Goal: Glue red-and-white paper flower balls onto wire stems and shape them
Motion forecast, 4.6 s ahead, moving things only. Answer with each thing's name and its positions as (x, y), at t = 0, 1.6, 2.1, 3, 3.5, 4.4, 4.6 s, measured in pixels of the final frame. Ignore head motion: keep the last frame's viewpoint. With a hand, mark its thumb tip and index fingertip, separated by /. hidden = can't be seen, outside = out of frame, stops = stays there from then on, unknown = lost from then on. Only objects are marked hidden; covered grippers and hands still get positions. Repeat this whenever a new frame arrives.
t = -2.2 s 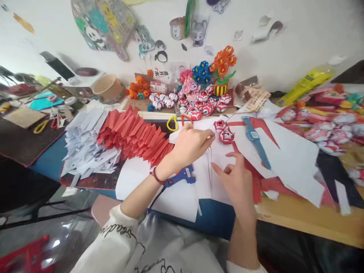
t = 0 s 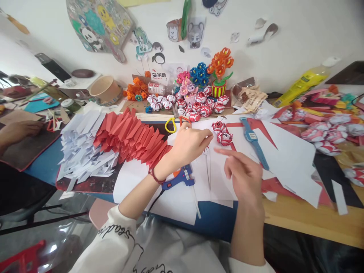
red-and-white paper flower ball with wire stem: (205, 148) (200, 147) (202, 147) (202, 155) stops
left hand: (211, 135)/(209, 140) (205, 134)/(205, 139) (207, 135)/(205, 141) (207, 141)/(210, 147) (210, 143)/(210, 148) stops

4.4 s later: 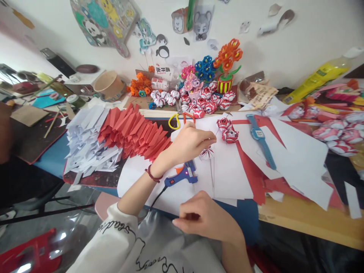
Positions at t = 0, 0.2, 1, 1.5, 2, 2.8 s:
left hand: (216, 140)/(215, 144) (216, 140)/(215, 145) (215, 144)/(215, 136) (209, 171)/(208, 169) (189, 155)/(188, 158) unknown
right hand: (175, 214)/(194, 223) (217, 169)/(219, 178) (264, 177)/(227, 156) (238, 181)/(206, 165) (229, 170)/(210, 166) (212, 171)/(214, 183)

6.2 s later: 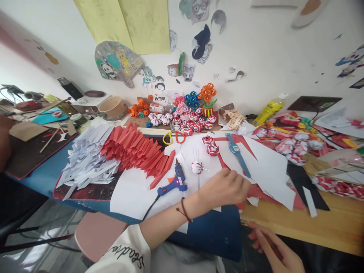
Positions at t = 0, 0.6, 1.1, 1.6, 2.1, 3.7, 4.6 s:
red-and-white paper flower ball with wire stem: (197, 168) (194, 152) (194, 136) (199, 131) (205, 131) hidden (141, 121)
left hand: (242, 183)/(238, 187) (174, 131)/(173, 133) (168, 111)/(168, 109) (173, 112)/(175, 109) (156, 136)/(167, 136) (136, 109)/(136, 112) (145, 107)/(147, 103)
right hand: (253, 228)/(249, 223) (190, 159)/(198, 144) (182, 139)/(189, 123) (187, 134)/(207, 115) (198, 133)/(213, 105) unknown

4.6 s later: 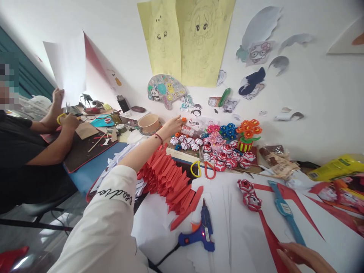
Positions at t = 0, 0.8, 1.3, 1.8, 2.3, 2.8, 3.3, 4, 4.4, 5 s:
red-and-white paper flower ball: (245, 187) (245, 187) (247, 189) (251, 194) (247, 257) outside (252, 251) (252, 244) (244, 237) (239, 232)
left hand: (181, 132)/(183, 128) (187, 203)/(210, 213) unknown

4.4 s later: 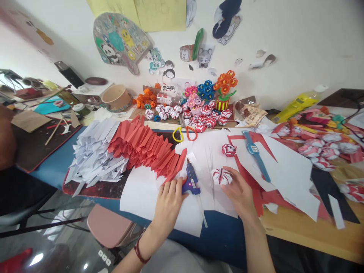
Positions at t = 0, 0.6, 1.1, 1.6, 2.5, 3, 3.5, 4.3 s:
red-and-white paper flower ball: (222, 177) (218, 175) (210, 173) (231, 174) (233, 181) (233, 180) (203, 178) (203, 181)
blue hot glue gun: (191, 182) (189, 182) (180, 176) (180, 186) (174, 180) (172, 179) (177, 186) (184, 202)
left hand: (187, 191)/(182, 178) (181, 192)/(185, 180) (174, 185)/(177, 186) (172, 194)/(171, 209) (169, 188)/(171, 202) (165, 184)/(171, 195) (168, 198)/(168, 210) (175, 210)/(181, 196)
right hand: (221, 183)/(224, 168) (216, 182)/(223, 168) (210, 179)/(212, 167) (227, 180)/(239, 169) (202, 193)/(197, 184) (226, 184)/(244, 171) (197, 182)/(205, 168) (202, 187)/(205, 173)

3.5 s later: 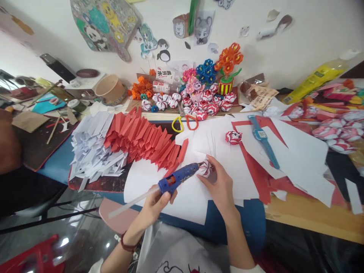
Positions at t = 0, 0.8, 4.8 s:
red-and-white paper flower ball: (205, 168) (204, 172) (219, 152)
blue hot glue gun: (176, 179) (184, 195) (175, 176)
left hand: (167, 192)/(169, 203) (175, 203)/(182, 188) (169, 187)/(172, 176)
right hand: (199, 173)/(207, 157) (204, 178)/(207, 163) (214, 161)/(237, 143)

